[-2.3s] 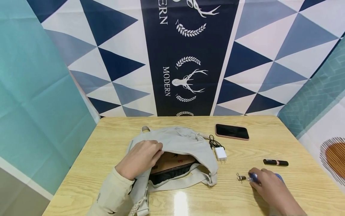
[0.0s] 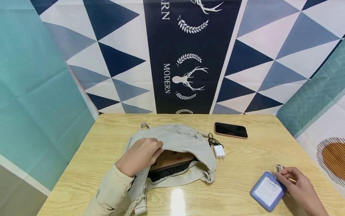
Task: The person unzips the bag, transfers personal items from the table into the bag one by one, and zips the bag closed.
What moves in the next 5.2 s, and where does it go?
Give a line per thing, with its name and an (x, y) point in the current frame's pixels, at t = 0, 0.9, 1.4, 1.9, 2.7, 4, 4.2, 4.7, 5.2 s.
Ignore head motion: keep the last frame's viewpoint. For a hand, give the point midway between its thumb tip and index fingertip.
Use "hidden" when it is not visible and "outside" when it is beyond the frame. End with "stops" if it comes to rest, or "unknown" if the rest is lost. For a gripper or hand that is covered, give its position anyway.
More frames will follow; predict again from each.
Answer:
blue ID card holder with clip: (268, 191) (273, 185) (226, 192) (204, 188) (184, 195) (177, 159) (176, 159) (171, 157) (168, 157)
slim black stick with pink band: (271, 170) (271, 170) (271, 170) (271, 170) (283, 178) (290, 189) (292, 193) stops
right hand: (285, 173) (291, 159) (241, 166) (222, 169) (199, 177) (187, 165) (185, 169) (182, 166) (180, 163)

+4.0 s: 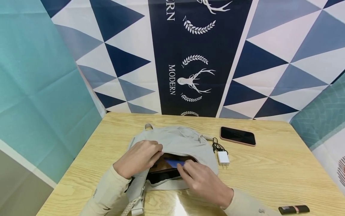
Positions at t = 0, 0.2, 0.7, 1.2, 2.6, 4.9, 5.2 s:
blue ID card holder with clip: (175, 164) (175, 163) (171, 160) (168, 160) (172, 160) stops
slim black stick with pink band: (294, 209) (297, 213) (299, 213) (300, 214) (300, 214) outside (260, 203)
right hand: (185, 170) (184, 174) (181, 170) (180, 167) (186, 186) outside (268, 208)

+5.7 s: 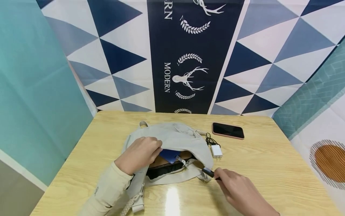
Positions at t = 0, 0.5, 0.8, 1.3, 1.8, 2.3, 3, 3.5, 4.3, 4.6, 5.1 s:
light gray zippered bag: (170, 143) (168, 142) (167, 142) (168, 143) (167, 144) (168, 146) (163, 151) stops
slim black stick with pink band: (211, 174) (173, 169) (162, 169) (157, 171) (159, 168) (159, 168) (159, 168) (159, 168) hidden hidden hidden
left hand: (165, 152) (165, 151) (164, 151) (164, 151) (164, 153) (166, 157) (142, 173) (139, 196) (139, 193) (138, 193) (141, 190)
right hand: (222, 181) (189, 170) (175, 170) (165, 178) (164, 198) (147, 207) (142, 205) (143, 197) (154, 189) (158, 187) (161, 181)

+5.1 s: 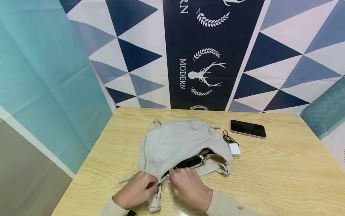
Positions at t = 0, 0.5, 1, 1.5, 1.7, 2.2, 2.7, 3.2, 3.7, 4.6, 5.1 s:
light gray zippered bag: (178, 148) (180, 148) (180, 149) (182, 149) (182, 149) (182, 149) (185, 148) (186, 147) stops
left hand: (158, 187) (160, 189) (160, 191) (160, 191) (160, 191) (163, 192) (183, 178) (199, 169) (197, 168) (193, 165) (193, 165)
right hand: (178, 179) (191, 173) (204, 167) (215, 163) (215, 164) (214, 166) (215, 170) (217, 168) (229, 161) (251, 167) (254, 183)

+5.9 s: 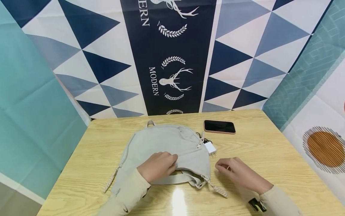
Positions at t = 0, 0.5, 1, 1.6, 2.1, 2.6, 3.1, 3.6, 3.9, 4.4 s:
left hand: (180, 166) (201, 147) (207, 147) (207, 147) (203, 147) (197, 146) (189, 151) (183, 152) (177, 154) (164, 160)
right hand: (220, 168) (213, 147) (211, 148) (210, 146) (210, 146) (209, 147) (209, 148) stops

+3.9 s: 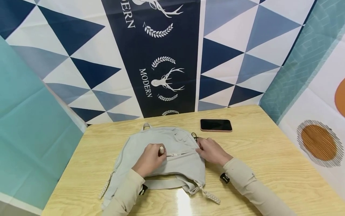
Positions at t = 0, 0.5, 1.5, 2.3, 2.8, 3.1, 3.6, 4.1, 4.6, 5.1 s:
light gray zippered bag: (160, 153) (160, 154) (156, 154) (155, 155) (153, 154) (154, 152) (155, 153) (154, 153) (154, 151) (153, 148)
left hand: (170, 155) (157, 162) (113, 171) (111, 172) (139, 163) (152, 156) (155, 160) (153, 162) (150, 157) (149, 150)
right hand: (203, 150) (203, 151) (201, 150) (200, 146) (176, 162) (170, 168) (172, 173) (172, 174) (171, 174) (171, 157)

